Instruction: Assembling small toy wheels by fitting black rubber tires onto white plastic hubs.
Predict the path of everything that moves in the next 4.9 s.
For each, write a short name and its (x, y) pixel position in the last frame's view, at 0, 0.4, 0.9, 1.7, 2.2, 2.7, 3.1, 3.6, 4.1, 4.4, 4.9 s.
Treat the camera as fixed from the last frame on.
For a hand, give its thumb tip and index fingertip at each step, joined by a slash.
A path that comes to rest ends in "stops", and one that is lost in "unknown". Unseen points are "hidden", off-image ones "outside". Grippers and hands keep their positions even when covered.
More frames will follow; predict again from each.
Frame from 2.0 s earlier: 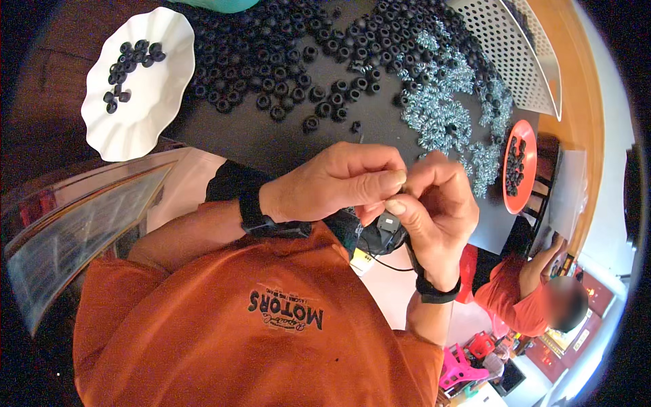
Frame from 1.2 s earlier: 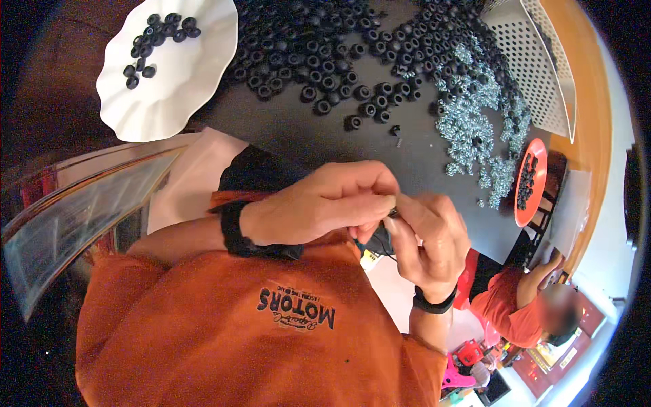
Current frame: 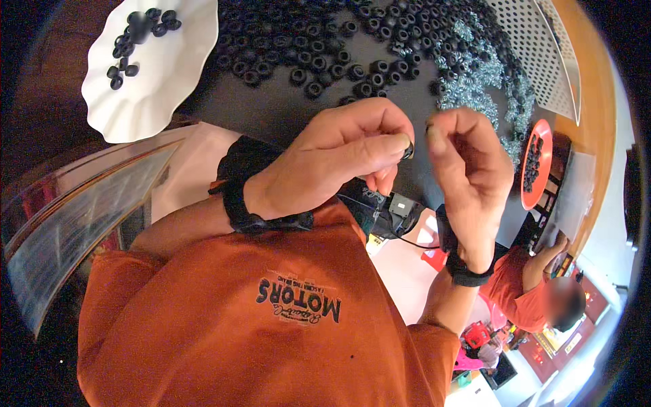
small black round shell: (408, 151) (417, 143) (418, 157) (420, 175) (422, 185) (423, 197) (414, 212) (411, 206) (414, 193) (416, 185) (413, 189)
small black round insert: (429, 128) (442, 157) (442, 169) (431, 187) (427, 193) (423, 202) (412, 215) (409, 208) (411, 202) (412, 198) (414, 192)
left hand: (401, 142)/(409, 149) (407, 130)/(419, 146) (412, 145)/(418, 158) (414, 168)/(419, 175) (417, 183)/(418, 183) (413, 198)/(413, 187) (408, 213)/(408, 204) (409, 204)/(411, 198) (417, 192)/(410, 194) (419, 186)/(410, 191) (417, 182)/(406, 183)
right hand: (433, 133)/(438, 131) (440, 162)/(446, 158) (440, 173)/(453, 159) (416, 197)/(445, 183) (418, 201)/(439, 189) (408, 219)/(433, 192) (396, 230)/(413, 170) (394, 223)/(403, 173) (397, 204)/(403, 169) (396, 209)/(406, 152) (400, 199)/(412, 170)

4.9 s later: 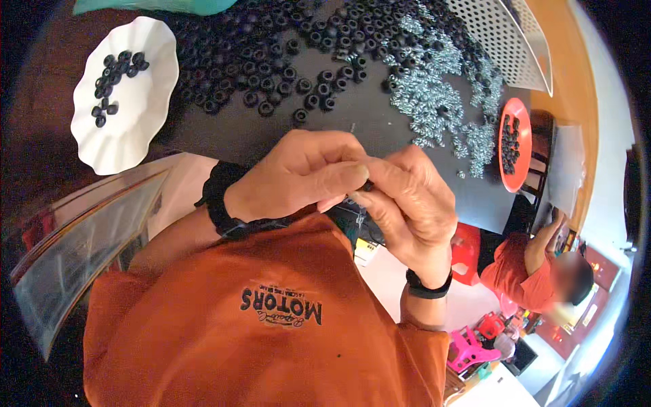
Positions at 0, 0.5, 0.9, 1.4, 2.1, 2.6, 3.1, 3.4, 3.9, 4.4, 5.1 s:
small black round shell: (366, 185) (517, 147) hidden hidden hidden hidden hidden hidden hidden hidden hidden
small black round insert: (367, 187) (517, 147) hidden hidden hidden hidden hidden hidden hidden hidden hidden
small black round shell: hidden hidden hidden hidden hidden (457, 79) (378, 158) (374, 155) (359, 143) hidden hidden
left hand: (363, 176)/(363, 180) (371, 170)/(361, 192) (370, 170)/(355, 190) (373, 171)/(363, 186) (372, 187)/(366, 186) (372, 175)/(366, 182) (369, 135)/(378, 166) (363, 138)/(374, 155) (346, 126)/(359, 151) (339, 139)/(348, 137) (342, 144)/(348, 141)
right hand: (357, 197)/(361, 167) (518, 153)/(519, 146) (501, 127)/(507, 116) (498, 112)/(497, 99) (473, 89)/(475, 81) (461, 88)/(466, 83) (378, 174)/(388, 139) (374, 170)/(381, 143) (361, 157)/(365, 131) (393, 44)/(386, 24) (332, 6)/outside

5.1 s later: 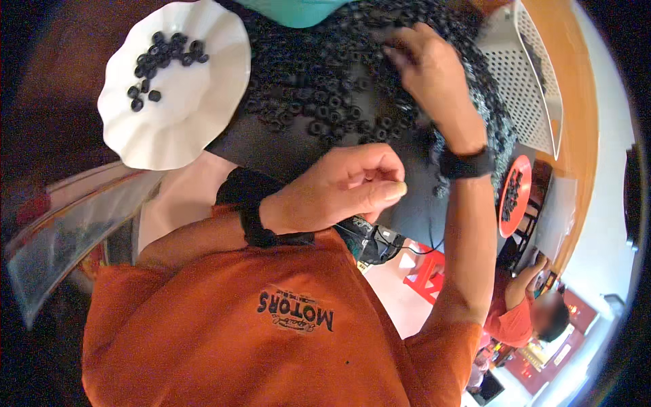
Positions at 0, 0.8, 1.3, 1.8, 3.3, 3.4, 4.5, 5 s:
small black round shell: hidden hidden hidden (412, 205) (397, 192) (397, 192) (392, 190) (397, 196)
left hand: (397, 193)/(399, 189) (406, 214)/(400, 213) (413, 209)/(406, 212) (411, 197)/(414, 200) (393, 182)/(401, 190) (392, 182)/(400, 190) (389, 182)/(392, 189) (395, 186)/(400, 193)
right hand: (396, 50)/(396, 38) (496, 162)/(497, 151) (493, 156)/(494, 150) (437, 227)/(443, 218) (419, 163)/(422, 163) (428, 145)/(431, 147) (391, 49)/(400, 47) (439, 190)/(444, 180)

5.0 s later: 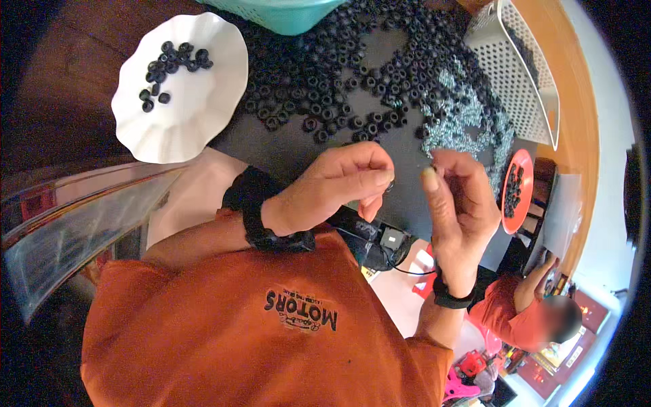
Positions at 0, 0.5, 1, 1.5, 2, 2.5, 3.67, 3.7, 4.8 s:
small black round shell: (390, 185) (405, 200) (405, 205) (408, 214) (409, 216) (407, 219) (398, 232) (398, 232) (401, 215)
small black round insert: (432, 166) (417, 215) (417, 220) (413, 221) (409, 223) (406, 226) (396, 235) (396, 234) (401, 216)
left hand: (387, 175)/(393, 182) (404, 191)/(406, 198) (407, 198)/(404, 206) (408, 201)/(402, 218) (408, 203)/(400, 219) (407, 209)/(398, 224) (402, 223)/(403, 230) (402, 223)/(403, 230) (403, 198)/(396, 218)
right hand: (430, 176)/(434, 166) (414, 222)/(424, 213) (410, 226)/(427, 219) (407, 230)/(423, 217) (406, 234)/(420, 219) (399, 238)/(411, 221) (387, 243)/(400, 212) (387, 243)/(399, 212) (393, 223)/(411, 220)

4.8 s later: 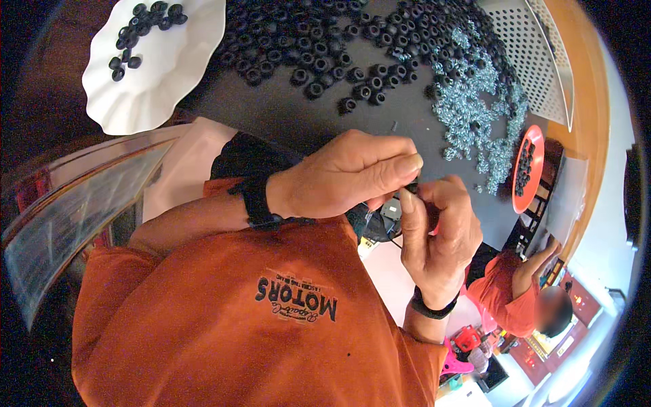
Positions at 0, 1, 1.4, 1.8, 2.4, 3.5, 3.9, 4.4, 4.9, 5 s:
left hand: (415, 166)/(404, 190) (420, 168)/(410, 192) (424, 164)/(407, 199) (420, 166)/(411, 188) (421, 170)/(412, 183) (425, 164)/(405, 188) (430, 164)/(409, 188) (445, 148)/(424, 176) (444, 113)/(451, 150) (456, 147)/(453, 178)
right hand: (402, 196)/(424, 194) (391, 202)/(412, 167) (382, 193)/(415, 188) (388, 191)/(417, 178) (413, 188)/(421, 192) (396, 187)/(417, 180) (402, 190)/(423, 160) (432, 170)/(440, 176) (440, 149)/(448, 116) (438, 155)/(447, 125)

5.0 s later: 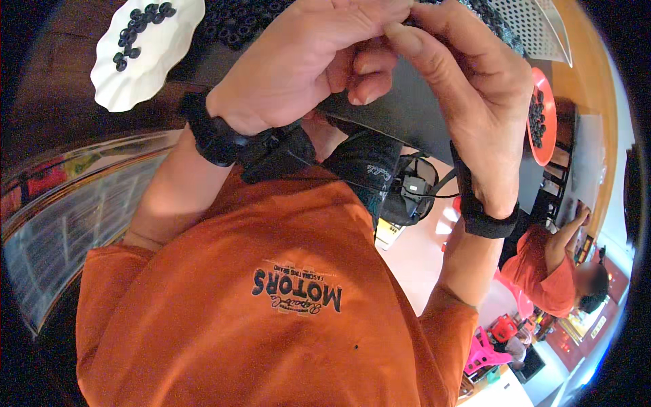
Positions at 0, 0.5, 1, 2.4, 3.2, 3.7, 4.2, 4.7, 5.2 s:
small black round shell: hidden (420, 48) (449, 52) (384, 42) (371, 64) (404, 98) (416, 90) (423, 89) (440, 103)
small black round insert: hidden (420, 48) (449, 52) (384, 42) (371, 64) (404, 98) (416, 90) (423, 89) (441, 102)
left hand: (403, 13)/(428, 62) (404, 15)/(411, 63) outside/(371, 34) (370, 24)/(367, 60) (361, 40)/(372, 60) (394, 80)/(389, 99) (406, 71)/(407, 88) (416, 71)/(418, 89) (435, 79)/(429, 110)
right hand: (401, 41)/(404, 17) (400, 63)/(407, 34) (425, 61)/(432, 49) (380, 61)/(374, 16) (371, 85)/(377, 49) (394, 112)/(402, 88) (413, 110)/(432, 96) (421, 108)/(441, 106) (430, 120)/(443, 90)

